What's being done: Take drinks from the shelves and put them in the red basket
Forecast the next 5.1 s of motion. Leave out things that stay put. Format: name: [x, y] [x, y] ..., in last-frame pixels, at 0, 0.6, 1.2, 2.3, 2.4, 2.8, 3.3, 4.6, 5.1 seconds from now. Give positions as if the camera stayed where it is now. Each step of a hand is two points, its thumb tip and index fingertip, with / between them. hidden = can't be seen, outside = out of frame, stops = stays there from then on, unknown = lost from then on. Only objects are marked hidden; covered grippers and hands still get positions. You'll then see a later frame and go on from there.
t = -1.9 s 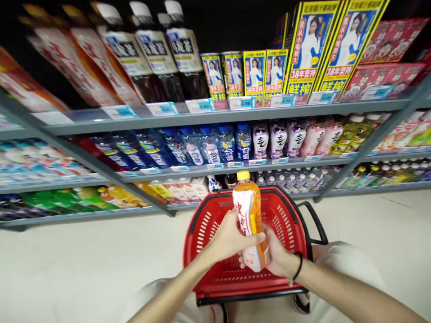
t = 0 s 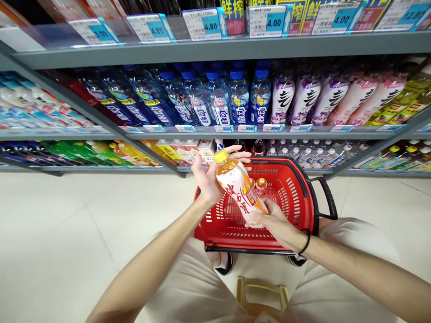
orange drink bottle with yellow cap: [240, 188] [239, 191] [244, 189] [244, 185] [243, 186] [236, 188] [239, 184] [257, 176] [255, 189]
left hand: [198, 150]/[239, 150] [203, 153]/[245, 158] [226, 158]/[240, 153] [225, 149]/[235, 154] [225, 149]/[236, 155] [217, 147]/[232, 151] [217, 147]/[231, 150] [233, 156]/[237, 155] [255, 181]/[249, 172]
right hand: [249, 215]/[254, 205] [246, 216]/[253, 204] [259, 198]/[246, 209] [264, 205]/[245, 222] [261, 209]/[247, 224] [247, 226]/[242, 207] [256, 215]/[258, 192] [291, 184]/[272, 206] [247, 283]/[260, 273]

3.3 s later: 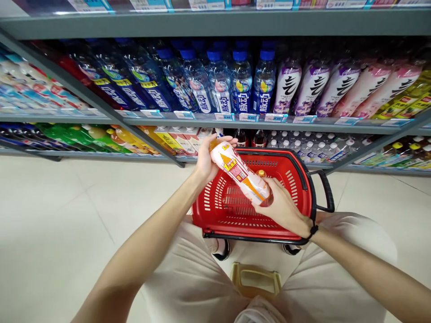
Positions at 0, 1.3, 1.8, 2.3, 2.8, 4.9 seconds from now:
orange drink bottle with yellow cap: [238, 172] [256, 165] [252, 179] [272, 184] [271, 180] [273, 177]
left hand: [217, 133]/[232, 138] [234, 144]/[237, 143] [254, 171]/[249, 162] [278, 189]/[273, 179] [277, 178]/[274, 170] outside
right hand: [254, 204]/[257, 182] [291, 175]/[271, 196] [243, 267]/[256, 259] [244, 255]/[252, 244] [247, 255]/[253, 247] [249, 194]/[245, 194]

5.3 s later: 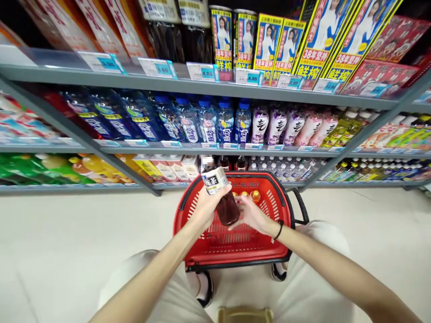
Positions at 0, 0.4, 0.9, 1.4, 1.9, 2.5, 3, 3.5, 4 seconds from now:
dark oolong tea bottle with white cap: [220, 192] [230, 191] [234, 196] [232, 197] [229, 193] [221, 190] [217, 192] [217, 188] [221, 192]
left hand: [232, 186]/[225, 182] [232, 190]/[231, 176] [236, 204]/[237, 185] [234, 195]/[229, 175] [215, 170]/[223, 172] [195, 162]/[212, 166] [185, 162]/[211, 165] [181, 163]/[207, 164] [187, 166]/[210, 167]
right hand: [240, 196]/[229, 202] [239, 206]/[231, 202] [241, 215]/[231, 206] [246, 204]/[228, 218] [251, 198]/[231, 220] [240, 218]/[244, 192] [246, 217]/[245, 198] [242, 215]/[243, 194] [251, 201]/[237, 218]

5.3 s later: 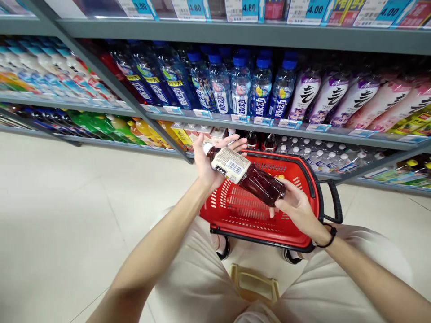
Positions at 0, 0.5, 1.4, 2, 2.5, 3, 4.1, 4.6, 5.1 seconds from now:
dark oolong tea bottle with white cap: [244, 173] [245, 176] [252, 176] [261, 181] [246, 179] [234, 187] stops
dark oolong tea bottle with white cap: hidden hidden hidden hidden hidden hidden outside outside [241, 136]
left hand: [201, 129]/[238, 138] [206, 131]/[240, 140] [220, 141]/[251, 135] [246, 147]/[254, 155] [254, 160]/[246, 166] [246, 180]/[238, 184] outside outside [240, 137]/[230, 132]
right hand: [273, 200]/[270, 181] [271, 208]/[273, 182] [274, 210]/[271, 181] [288, 189]/[255, 225] [278, 192]/[273, 225] [281, 222]/[287, 224] [273, 221]/[276, 217] [273, 218]/[277, 215] [277, 173]/[267, 176]

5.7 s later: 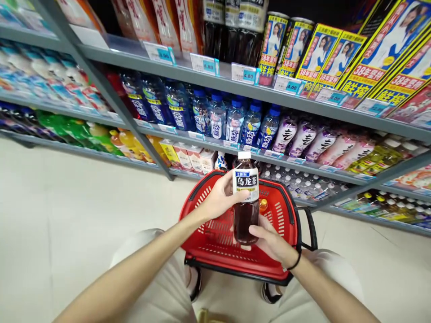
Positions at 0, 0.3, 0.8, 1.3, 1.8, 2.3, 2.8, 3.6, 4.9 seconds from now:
dark oolong tea bottle with white cap: [245, 198] [243, 206] [254, 197] [255, 207] [238, 188] [245, 193] [243, 185] [234, 185] [236, 186]
left hand: [252, 195]/[249, 176] [255, 212]/[250, 193] [253, 198]/[253, 181] [259, 220]/[246, 187] [245, 188]/[237, 170] [244, 182]/[246, 174] [236, 169]/[237, 169] [222, 161]/[232, 163] [227, 165]/[234, 163]
right hand: [249, 228]/[240, 219] [243, 238]/[234, 225] [266, 211]/[243, 217] [269, 214]/[234, 234] [254, 206]/[237, 216] [257, 211]/[241, 225] [257, 215]/[246, 216] [254, 215]/[237, 218] [248, 221]/[261, 200]

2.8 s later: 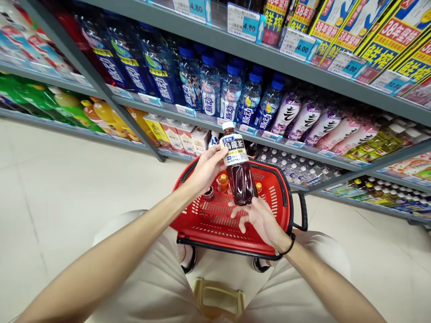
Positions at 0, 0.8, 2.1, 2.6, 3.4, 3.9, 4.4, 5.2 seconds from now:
dark oolong tea bottle with white cap: [238, 165] [228, 165] [230, 166] [230, 169] [247, 165] [243, 170] [245, 168] [237, 182]
left hand: [230, 147]/[231, 148] [213, 137]/[226, 141] [220, 141]/[228, 141] [217, 141]/[224, 140] [222, 143]/[236, 147] [223, 146]/[233, 150] [222, 143]/[230, 145] [242, 171]/[234, 165]
right hand: [252, 197]/[239, 198] [248, 197]/[230, 200] [242, 203]/[256, 182] [254, 195]/[257, 184] [293, 178]/[281, 162] [264, 199]/[265, 179] [267, 194]/[274, 173] [259, 196]/[256, 199]

